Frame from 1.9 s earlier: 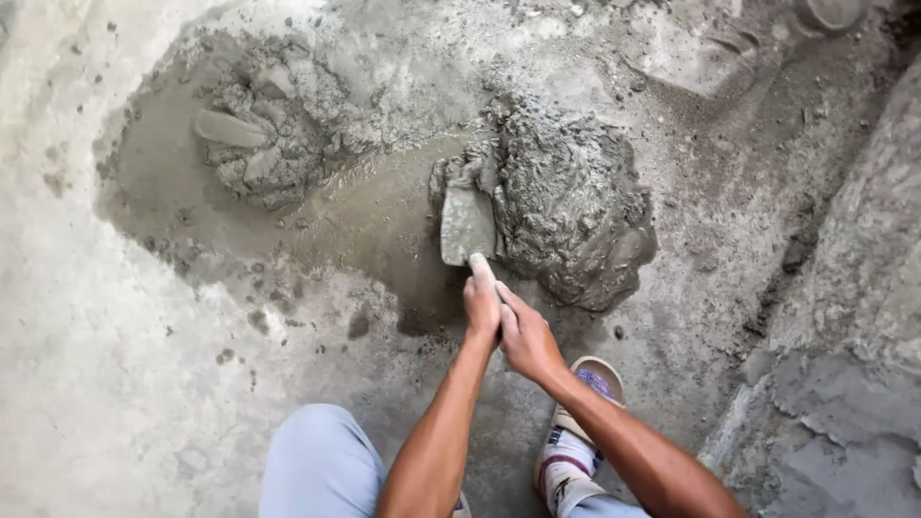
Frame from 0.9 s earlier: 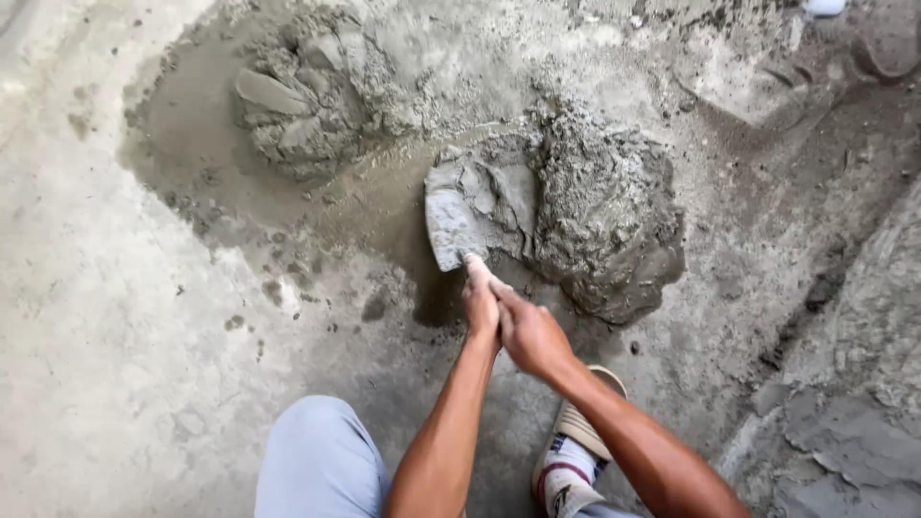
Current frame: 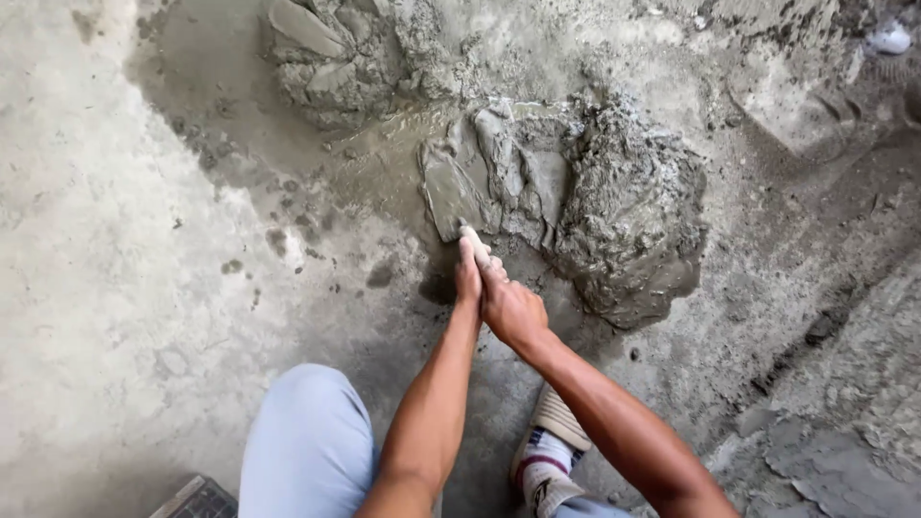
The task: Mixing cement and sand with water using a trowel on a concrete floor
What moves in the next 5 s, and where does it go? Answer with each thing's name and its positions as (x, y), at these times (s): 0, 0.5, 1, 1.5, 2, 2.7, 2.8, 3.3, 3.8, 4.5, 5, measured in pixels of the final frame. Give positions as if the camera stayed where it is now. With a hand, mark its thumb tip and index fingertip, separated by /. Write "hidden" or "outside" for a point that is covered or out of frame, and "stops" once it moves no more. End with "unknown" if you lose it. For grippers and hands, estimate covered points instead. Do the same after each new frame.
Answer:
metal trowel with pale wooden handle: (455, 210) (535, 242) (546, 248) (481, 204) (486, 213) (525, 219) (558, 207) (861, 284) (633, 478) (657, 217) (627, 366)
left hand: (471, 240)/(501, 252) (543, 283)/(533, 291) (545, 292)/(530, 291) (516, 243)/(505, 251) (500, 260)/(492, 264) (476, 357)/(468, 340) (460, 377)/(449, 352) outside outside/(508, 497) outside/(498, 487) (558, 514)/(521, 473)
right hand: (487, 293)/(476, 263) (549, 323)/(543, 299) (546, 341)/(547, 313) (526, 290)/(517, 261) (513, 285)/(491, 280) (556, 281)/(557, 300) (586, 288)/(582, 293) (834, 382)/(797, 390) outside (632, 289)/(645, 292) (601, 431)/(605, 440)

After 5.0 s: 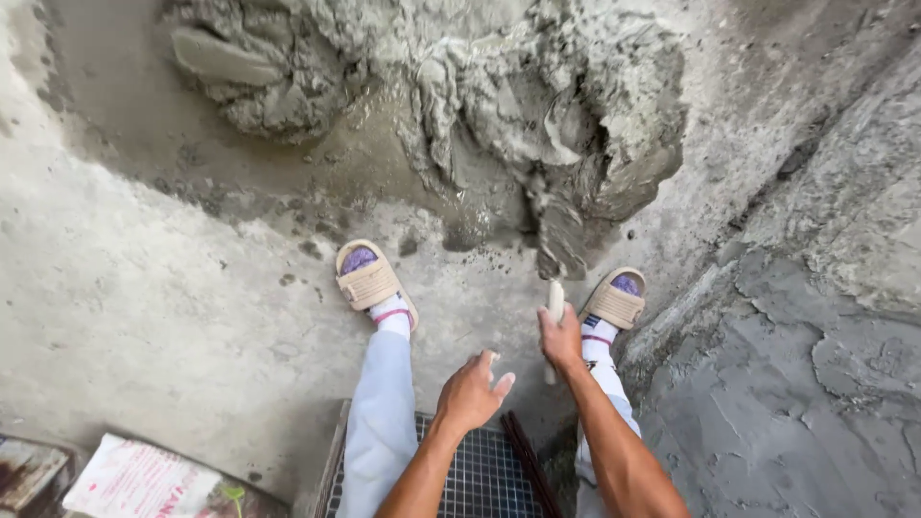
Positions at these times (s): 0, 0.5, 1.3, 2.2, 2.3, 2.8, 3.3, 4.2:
metal trowel with pale wooden handle: (557, 259) (499, 146) (498, 149) (548, 264) (545, 259) (427, 128) (446, 112) (586, 185)
left hand: (507, 383)/(492, 364) (500, 390)/(482, 370) (490, 388)/(472, 368) (484, 376)/(462, 367) (477, 362)/(455, 357) (405, 315)/(390, 315) (419, 314)/(401, 311) (473, 341)/(450, 325)
right hand: (543, 309)/(550, 308) (523, 211)/(528, 201) (485, 220)/(488, 219) (516, 307)/(513, 320) (509, 296)/(509, 307) (405, 182)/(413, 190) (446, 201)/(463, 180) (551, 234)/(556, 233)

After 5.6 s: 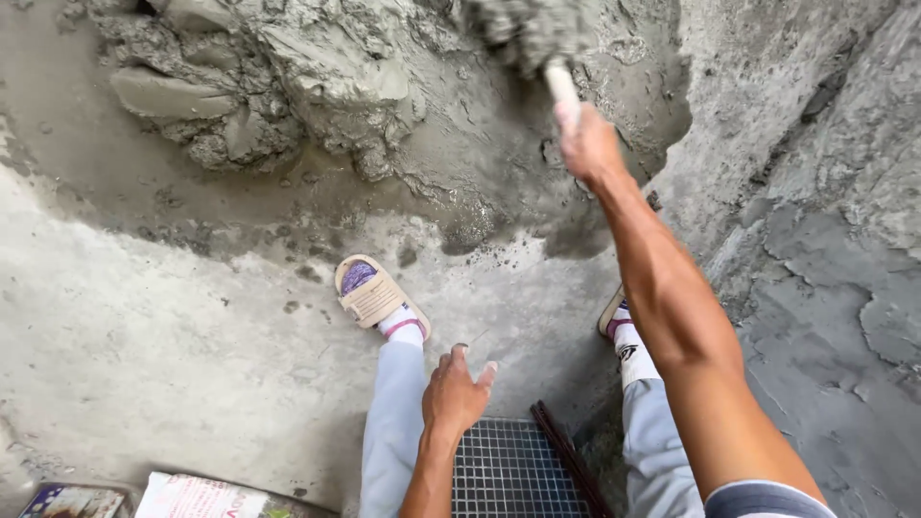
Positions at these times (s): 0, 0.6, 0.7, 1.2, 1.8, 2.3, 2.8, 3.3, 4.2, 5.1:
metal trowel with pale wooden handle: (547, 49) (605, 100) (694, 79) (406, 54) (455, 159) (610, 244) (414, 54) (367, 105) (635, 169) (257, 93)
left hand: (491, 372)/(465, 355) (491, 366)/(467, 351) (490, 369)/(466, 353) (491, 370)/(466, 353) (500, 370)/(475, 351) (494, 367)/(471, 348) (493, 364)/(468, 348) (497, 365)/(473, 345) (497, 359)/(475, 342) (354, 335)/(346, 322)
right hand: (563, 123)/(569, 127) (610, 203)/(618, 206) (669, 178)/(666, 183) (452, 118)/(463, 125) (500, 257)/(507, 241) (555, 269)/(557, 272) (429, 155)/(442, 140) (433, 200)/(438, 188) (583, 227)/(587, 228) (292, 203)/(303, 193)

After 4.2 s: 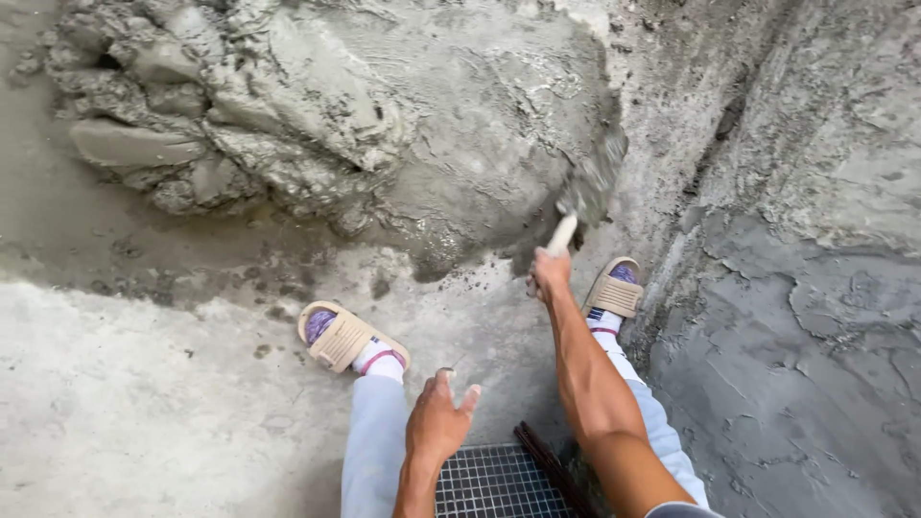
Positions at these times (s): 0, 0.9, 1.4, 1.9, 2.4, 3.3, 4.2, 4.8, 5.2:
metal trowel with pale wooden handle: (583, 196) (209, 149) (42, 149) outside outside outside outside outside outside
left hand: (472, 392)/(449, 377) (324, 384)/(314, 371) outside/(15, 450) outside outside outside outside outside outside
right hand: (541, 253)/(546, 253) (250, 255)/(262, 243) (111, 250)/(151, 224) (16, 291)/(67, 287) outside outside outside outside outside

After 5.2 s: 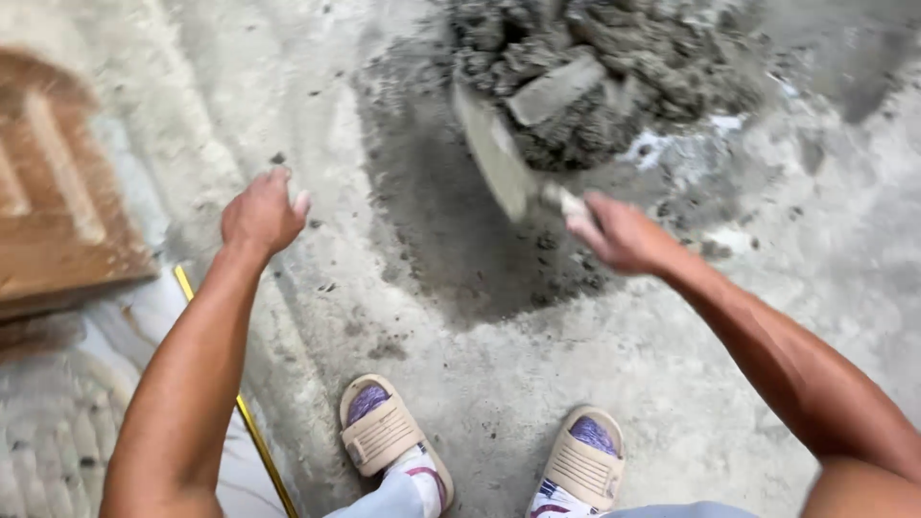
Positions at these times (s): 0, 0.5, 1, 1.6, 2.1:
metal trowel with pale wooden handle: (509, 173) (604, 196) (614, 166) (599, 81) (614, 155)
left hand: (304, 195)/(285, 178) (373, 190)/(355, 173) (404, 198)/(386, 171) (470, 174)/(444, 130) (674, 92)/(666, 82)
right hand: (564, 234)/(584, 229) (662, 203)/(699, 207) (668, 185)/(705, 214) (625, 109)/(618, 146) (623, 127)/(606, 153)

